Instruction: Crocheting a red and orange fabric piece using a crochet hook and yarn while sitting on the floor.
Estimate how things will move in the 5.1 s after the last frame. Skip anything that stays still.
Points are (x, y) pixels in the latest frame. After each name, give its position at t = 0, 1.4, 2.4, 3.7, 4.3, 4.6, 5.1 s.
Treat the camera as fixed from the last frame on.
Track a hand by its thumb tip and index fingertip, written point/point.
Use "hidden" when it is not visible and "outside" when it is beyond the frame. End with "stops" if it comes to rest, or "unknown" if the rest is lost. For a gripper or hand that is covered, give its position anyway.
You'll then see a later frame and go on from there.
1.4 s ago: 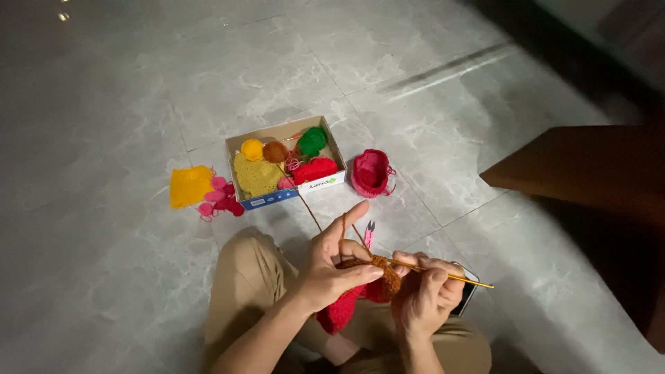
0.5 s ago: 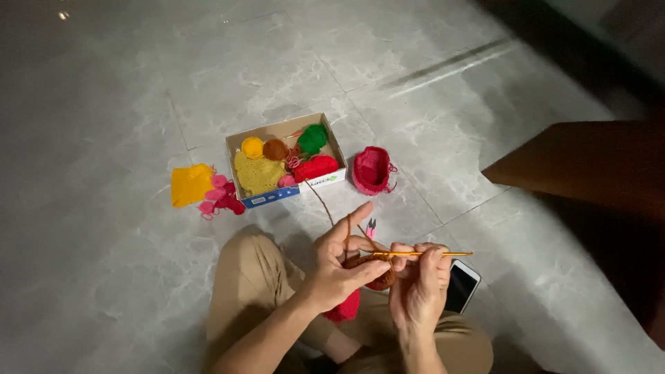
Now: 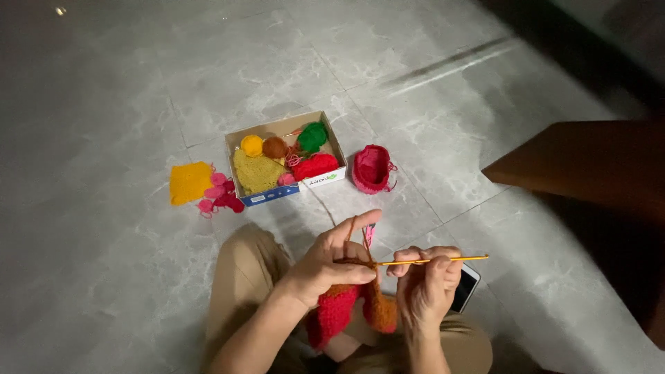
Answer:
gold crochet hook: (430, 261) (410, 278) (434, 272) (445, 292) (394, 284) (435, 291) (403, 272)
red and orange crocheted piece: (347, 301) (348, 295) (362, 290) (364, 294) (346, 299) (351, 290) (363, 296)
left hand: (368, 277)/(379, 216) (368, 279)/(363, 208) (356, 270)/(361, 214) (368, 277)/(362, 206) (369, 275)/(349, 199) (361, 268)/(351, 200) (375, 275)/(360, 215)
right hand: (445, 260)/(429, 256) (402, 275)/(400, 269) (425, 267)/(421, 267) (432, 291)/(427, 279) (384, 275)/(383, 264) (424, 285)/(421, 279) (385, 265)/(386, 260)

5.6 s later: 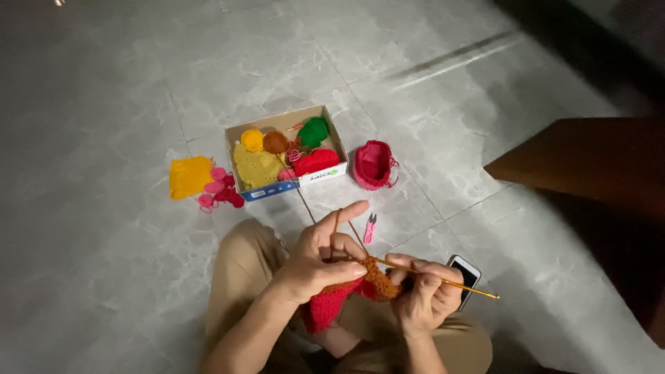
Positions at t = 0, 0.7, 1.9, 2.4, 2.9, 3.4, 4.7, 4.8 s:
gold crochet hook: (436, 278) (414, 263) (431, 272) (409, 296) (408, 284) (441, 291) (430, 280) (434, 288)
red and orange crocheted piece: (345, 293) (366, 284) (361, 289) (343, 301) (348, 299) (344, 292) (334, 296) (342, 294)
left hand: (358, 275)/(365, 207) (380, 267)/(358, 199) (363, 267)/(369, 218) (363, 274)/(370, 214) (377, 276)/(377, 221) (357, 269)/(364, 219) (349, 273)/(371, 228) (358, 271)/(369, 211)
right hand: (434, 277)/(424, 271) (394, 257)/(391, 252) (424, 267)/(420, 265) (393, 283)/(391, 278) (395, 275)/(396, 266) (434, 290)/(432, 281) (432, 280)/(425, 275) (433, 286)/(427, 278)

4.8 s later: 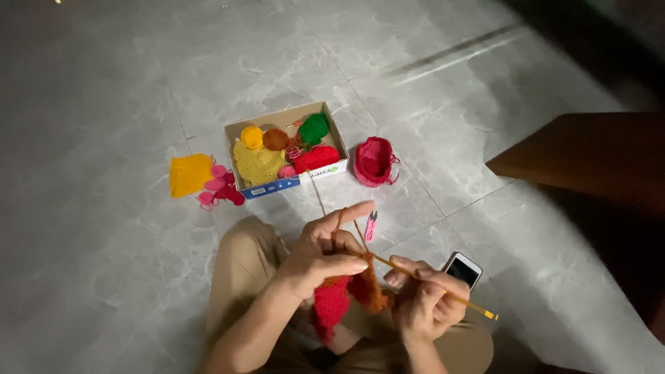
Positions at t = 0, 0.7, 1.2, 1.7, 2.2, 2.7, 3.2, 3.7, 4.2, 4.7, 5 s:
gold crochet hook: (434, 287) (442, 282) (440, 282) (441, 270) (429, 260) (409, 278) (416, 269) (425, 257) (430, 264) (425, 252) (416, 250)
red and orange crocheted piece: (343, 293) (348, 294) (360, 294) (353, 290) (367, 283) (357, 288) (349, 294) (352, 289) (355, 287) (356, 295) (355, 295)
left hand: (359, 270)/(370, 210) (361, 271)/(369, 198) (375, 272)/(351, 196) (371, 267)/(359, 194) (382, 271)/(359, 200) (371, 261)/(334, 193) (372, 276)/(359, 198) (359, 276)/(355, 199) (359, 271)/(357, 202) (361, 284)/(363, 205) (359, 285)/(362, 208)
right hand: (433, 285)/(428, 277) (448, 281)/(441, 277) (435, 277)/(430, 272) (454, 268)/(440, 264) (431, 259)/(422, 256) (404, 275)/(405, 273) (413, 271)/(411, 260) (432, 254)/(422, 254) (434, 261)/(424, 258) (418, 252)/(407, 252) (414, 250)/(403, 253)

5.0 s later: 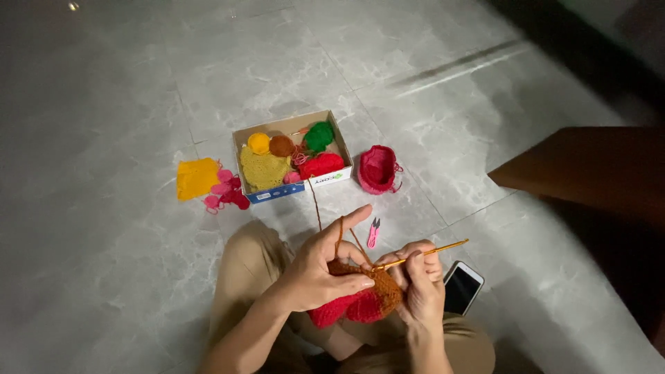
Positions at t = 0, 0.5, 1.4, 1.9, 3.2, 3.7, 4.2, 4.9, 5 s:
gold crochet hook: (421, 255) (430, 268) (417, 261) (426, 269) (397, 288) (433, 310) (416, 282) (437, 294) (441, 293)
red and orange crocheted piece: (359, 297) (361, 292) (363, 298) (359, 292) (365, 278) (343, 295) (359, 296) (344, 294) (348, 293)
left hand: (364, 287)/(368, 211) (362, 277)/(362, 208) (370, 290)/(362, 206) (362, 282)/(355, 206) (361, 267)/(363, 217) (365, 279)/(366, 207) (382, 280)/(379, 220) (358, 274)/(363, 206) (358, 275)/(368, 217)
right hand: (419, 255)/(407, 257) (410, 264)/(404, 265) (400, 262)/(395, 262) (403, 264)/(397, 260) (377, 283)/(381, 270) (406, 289)/(409, 288) (397, 270)/(397, 264) (432, 296)/(424, 281) (437, 295)/(427, 284)

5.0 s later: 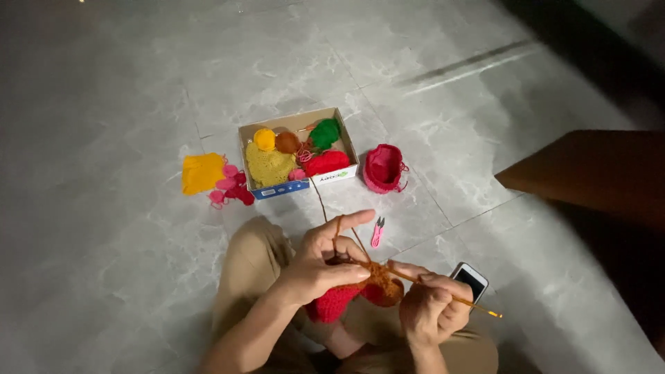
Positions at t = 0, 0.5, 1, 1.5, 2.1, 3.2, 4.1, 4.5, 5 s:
gold crochet hook: (445, 294) (395, 284) (442, 283) (435, 267) (400, 273) (444, 285) (437, 289) (403, 295) (453, 279)
red and orange crocheted piece: (351, 293) (358, 306) (344, 301) (348, 309) (363, 296) (366, 293) (359, 300) (352, 311) (358, 298)
left hand: (362, 275)/(373, 217) (377, 282)/(364, 209) (351, 288)/(378, 234) (366, 291)/(388, 243) (380, 276)/(371, 215) (369, 282)/(376, 223) (379, 284)/(381, 228) (382, 286)/(375, 210) (368, 283)/(375, 218)
right hand: (441, 296)/(430, 285) (388, 282)/(387, 265) (451, 283)/(438, 279) (452, 261)/(436, 263) (397, 277)/(399, 265) (431, 281)/(427, 279) (420, 279)/(418, 275) (396, 282)/(395, 276) (448, 275)/(440, 275)

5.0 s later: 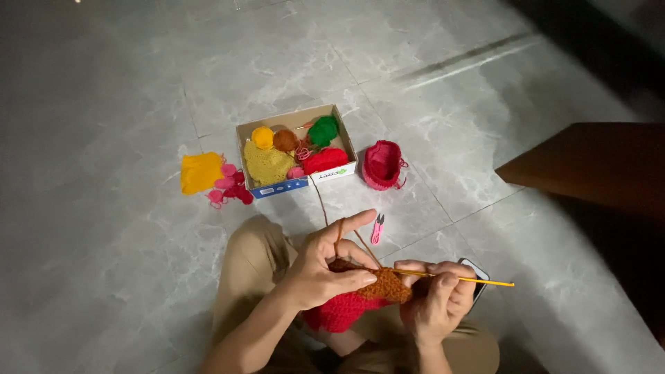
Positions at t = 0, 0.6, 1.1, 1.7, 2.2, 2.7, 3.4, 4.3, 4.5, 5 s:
gold crochet hook: (453, 277) (426, 278) (432, 260) (438, 271) (441, 274) (446, 266) (447, 271) (428, 260) (429, 259) (434, 282)
red and orange crocheted piece: (357, 297) (363, 304) (367, 295) (372, 286) (373, 283) (371, 286) (369, 288) (368, 298) (367, 299) (370, 286)
left hand: (367, 282)/(374, 216) (382, 280)/(375, 209) (380, 282)/(367, 201) (378, 270)/(349, 193) (376, 265)/(350, 202) (374, 266)/(343, 192) (372, 266)/(343, 193) (374, 277)/(346, 194) (368, 277)/(348, 196) (363, 267)/(345, 201)
right hand: (448, 273)/(440, 273) (408, 272)/(406, 268) (430, 258)/(420, 253) (418, 267)/(421, 261) (422, 267)/(425, 262) (440, 264)/(439, 259) (436, 266)/(433, 263) (438, 259)/(425, 254) (439, 258)/(425, 256) (421, 276)/(421, 274)

